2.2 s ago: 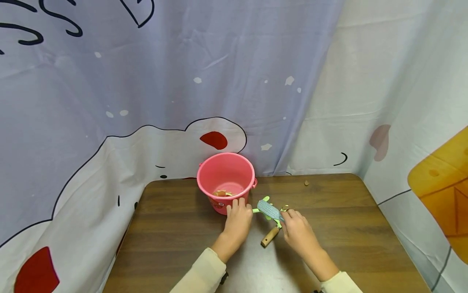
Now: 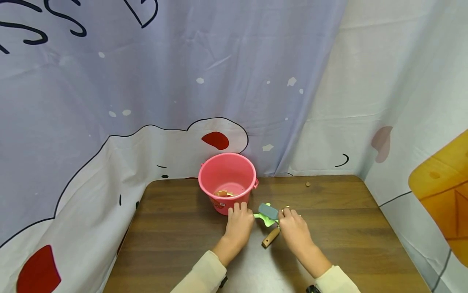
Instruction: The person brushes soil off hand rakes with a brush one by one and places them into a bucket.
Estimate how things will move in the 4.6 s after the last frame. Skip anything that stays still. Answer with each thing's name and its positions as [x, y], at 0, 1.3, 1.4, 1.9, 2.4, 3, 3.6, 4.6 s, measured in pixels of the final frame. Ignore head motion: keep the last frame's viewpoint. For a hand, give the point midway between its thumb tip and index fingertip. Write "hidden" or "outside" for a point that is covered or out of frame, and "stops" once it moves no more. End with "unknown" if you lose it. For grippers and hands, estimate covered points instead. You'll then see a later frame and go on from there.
blue-gray scrub brush: [275, 215] [284, 214] [281, 213] [274, 218] [277, 219] [293, 212] [275, 216] [283, 214]
green hand rake with bent tines: [255, 216] [252, 219] [254, 219] [255, 218] [252, 218] [245, 219] [249, 218] [250, 219]
left hand: [247, 212] [243, 215] [244, 214] [246, 214] [244, 215] [237, 216] [241, 215] [242, 215]
right hand: [281, 215] [288, 215] [285, 214] [279, 220] [285, 222] [298, 215] [279, 218] [288, 215]

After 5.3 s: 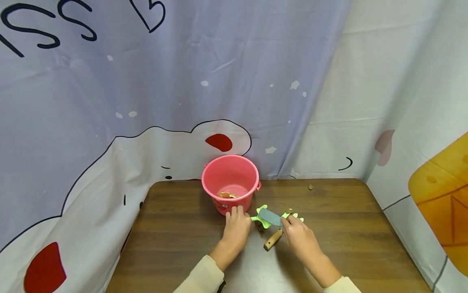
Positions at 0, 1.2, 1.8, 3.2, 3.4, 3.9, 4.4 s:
blue-gray scrub brush: [278, 221] [279, 220] [281, 227] [288, 216] [295, 213] [298, 210] [293, 211]
left hand: [244, 214] [244, 213] [241, 213] [245, 216] [245, 219] [254, 223] [254, 223]
right hand: [282, 222] [284, 221] [288, 226] [292, 218] [298, 216] [300, 212] [295, 214]

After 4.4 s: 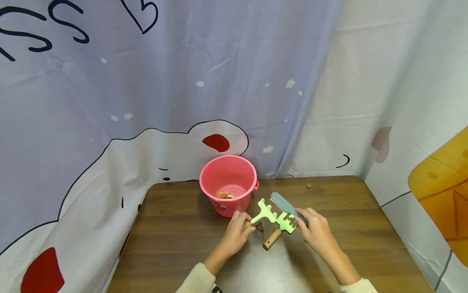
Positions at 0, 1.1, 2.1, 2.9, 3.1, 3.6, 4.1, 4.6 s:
blue-gray scrub brush: [291, 210] [285, 211] [282, 211] [295, 212] [302, 212] stops
green hand rake with bent tines: [252, 221] [251, 216] [251, 215] [244, 207] [235, 199] [223, 186] [223, 179] [230, 182]
left hand: [253, 223] [252, 217] [251, 215] [244, 207] [235, 200] [221, 189] [220, 184] [226, 188]
right hand: [294, 213] [288, 214] [284, 214] [298, 216] [304, 215] stops

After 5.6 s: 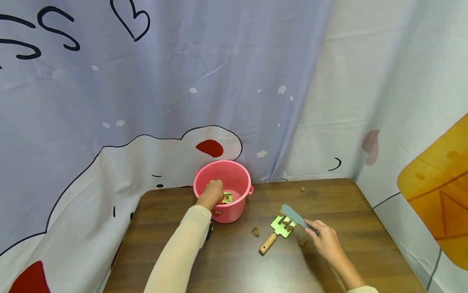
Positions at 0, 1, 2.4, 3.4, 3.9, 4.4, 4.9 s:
left hand: [221, 195] [225, 178] [250, 216] [269, 234] stops

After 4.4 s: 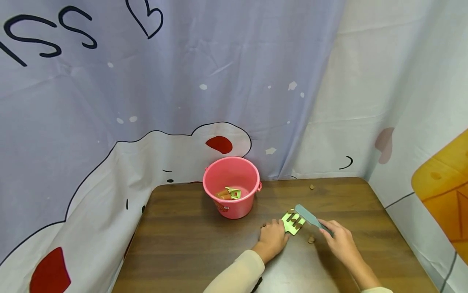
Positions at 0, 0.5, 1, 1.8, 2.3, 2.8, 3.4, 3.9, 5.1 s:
blue-gray scrub brush: [314, 221] [315, 221] [315, 221] [314, 224] [315, 226] [313, 225] [295, 219] [278, 220] [288, 213]
green three-prong hand fork with wooden handle: [285, 230] [286, 229] [282, 226] [265, 223] [264, 224] [261, 220] [261, 218] [260, 217] [257, 215]
left hand: [283, 230] [280, 230] [273, 221] [261, 224] [259, 225] [255, 224] [255, 221] [252, 220] [250, 220]
right hand: [317, 223] [318, 223] [318, 224] [318, 227] [318, 227] [316, 227] [297, 220] [281, 221] [290, 215]

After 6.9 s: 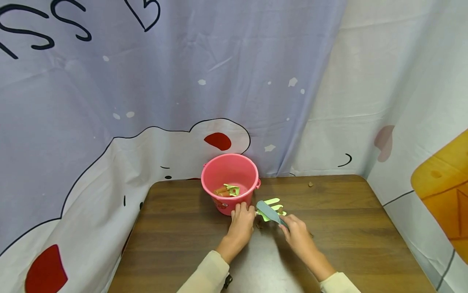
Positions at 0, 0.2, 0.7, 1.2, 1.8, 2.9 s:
blue-gray scrub brush: [276, 217] [276, 215] [291, 212] [295, 209] [276, 216] [305, 212]
right hand: [278, 219] [280, 218] [294, 214] [297, 212] [280, 218] [307, 214]

